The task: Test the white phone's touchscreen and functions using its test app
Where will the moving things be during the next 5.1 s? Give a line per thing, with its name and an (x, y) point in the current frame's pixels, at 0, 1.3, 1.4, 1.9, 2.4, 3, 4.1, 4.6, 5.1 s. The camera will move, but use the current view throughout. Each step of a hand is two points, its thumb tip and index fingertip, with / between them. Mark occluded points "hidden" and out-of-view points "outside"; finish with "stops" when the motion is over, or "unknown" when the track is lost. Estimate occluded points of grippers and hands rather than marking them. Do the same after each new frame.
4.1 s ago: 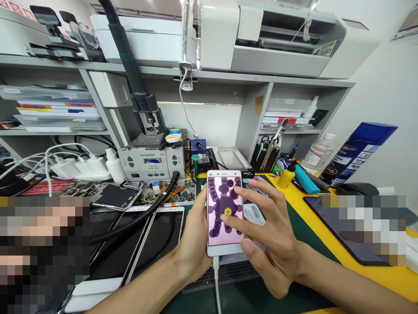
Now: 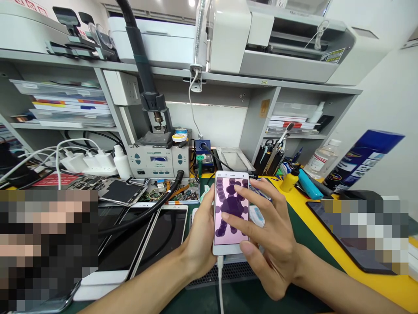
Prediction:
white smartphone: (231, 213) (231, 212) (230, 212) (229, 211) (230, 211) (225, 208) stops
right hand: (249, 246)/(229, 221) (251, 227)/(233, 204) (258, 221)/(238, 202) (251, 245)/(234, 224) (252, 218)/(236, 196) (251, 245)/(234, 225) (256, 242)/(238, 226) (236, 230)/(216, 209) (258, 208)/(242, 191)

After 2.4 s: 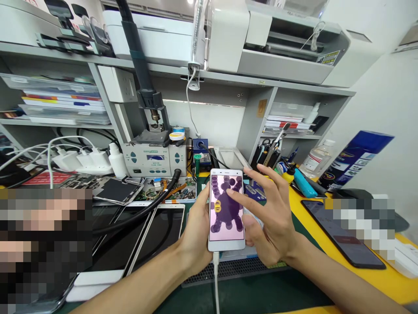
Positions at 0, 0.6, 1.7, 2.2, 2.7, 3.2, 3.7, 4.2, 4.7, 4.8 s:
white smartphone: (227, 209) (222, 206) (221, 206) (225, 207) (223, 208) (219, 206) (220, 204) (225, 207) (221, 206) (221, 205)
right hand: (248, 216)/(232, 194) (247, 243)/(230, 223) (252, 239)/(235, 224) (232, 228)/(212, 208) (254, 206)/(238, 190) (251, 242)/(236, 227) (228, 250)/(208, 226) (235, 198)/(222, 176) (253, 207)/(238, 192) (252, 216)/(237, 201)

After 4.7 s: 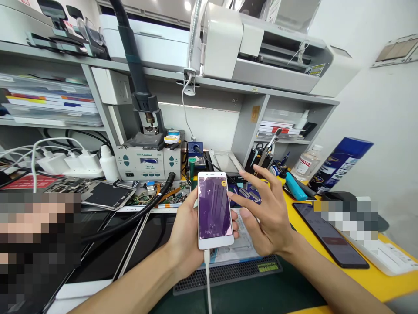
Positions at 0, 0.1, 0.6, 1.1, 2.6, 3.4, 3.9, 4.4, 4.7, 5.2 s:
right hand: (246, 211)/(231, 197) (245, 220)/(230, 205) (248, 241)/(230, 230) (240, 251)/(219, 234) (233, 231)/(225, 191) (232, 233)/(226, 190) stops

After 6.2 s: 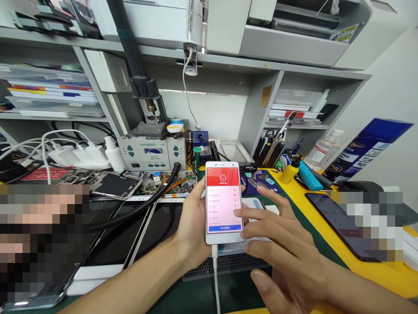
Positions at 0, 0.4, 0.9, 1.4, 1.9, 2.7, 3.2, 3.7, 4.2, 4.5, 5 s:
right hand: (259, 267)/(251, 260) (266, 270)/(255, 263) (270, 250)/(255, 248) (259, 274)/(245, 254) (258, 284)/(243, 258) (260, 259)/(246, 245) (251, 279)/(235, 245) (259, 259)/(245, 238) (250, 269)/(238, 239) (247, 274)/(234, 239) (251, 270)/(244, 243)

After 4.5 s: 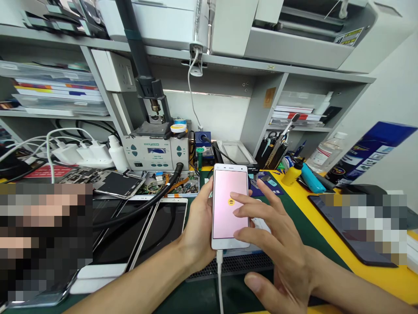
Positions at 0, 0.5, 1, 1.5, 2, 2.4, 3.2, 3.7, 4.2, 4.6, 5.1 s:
right hand: (252, 276)/(239, 240) (257, 272)/(250, 245) (261, 264)/(257, 252) (258, 265)/(253, 249) (271, 257)/(266, 257) (266, 264)/(260, 259) (272, 264)/(267, 268) (266, 269)/(260, 267) (270, 275)/(267, 276) (264, 284)/(261, 272) (266, 292)/(263, 279)

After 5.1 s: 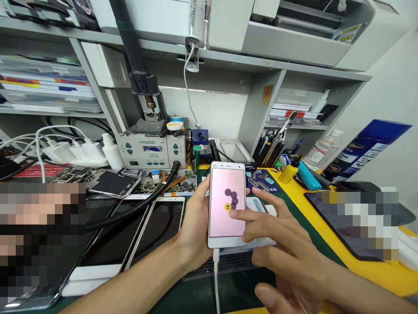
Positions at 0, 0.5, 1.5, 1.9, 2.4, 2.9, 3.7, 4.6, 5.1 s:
left hand: (220, 179)/(242, 184) (221, 178)/(241, 183) (218, 178)/(242, 185) (219, 177)/(245, 186) (215, 175)/(246, 185) (215, 174)/(249, 185) (216, 173)/(248, 184) (204, 173)/(254, 188) (203, 172)/(250, 191)
right hand: (262, 289)/(259, 276) (256, 295)/(255, 273) (248, 286)/(249, 266) (248, 291)/(247, 267) (247, 276)/(247, 262) (264, 265)/(262, 265) (273, 187)/(264, 183) (271, 228)/(256, 221) (285, 238)/(270, 239)

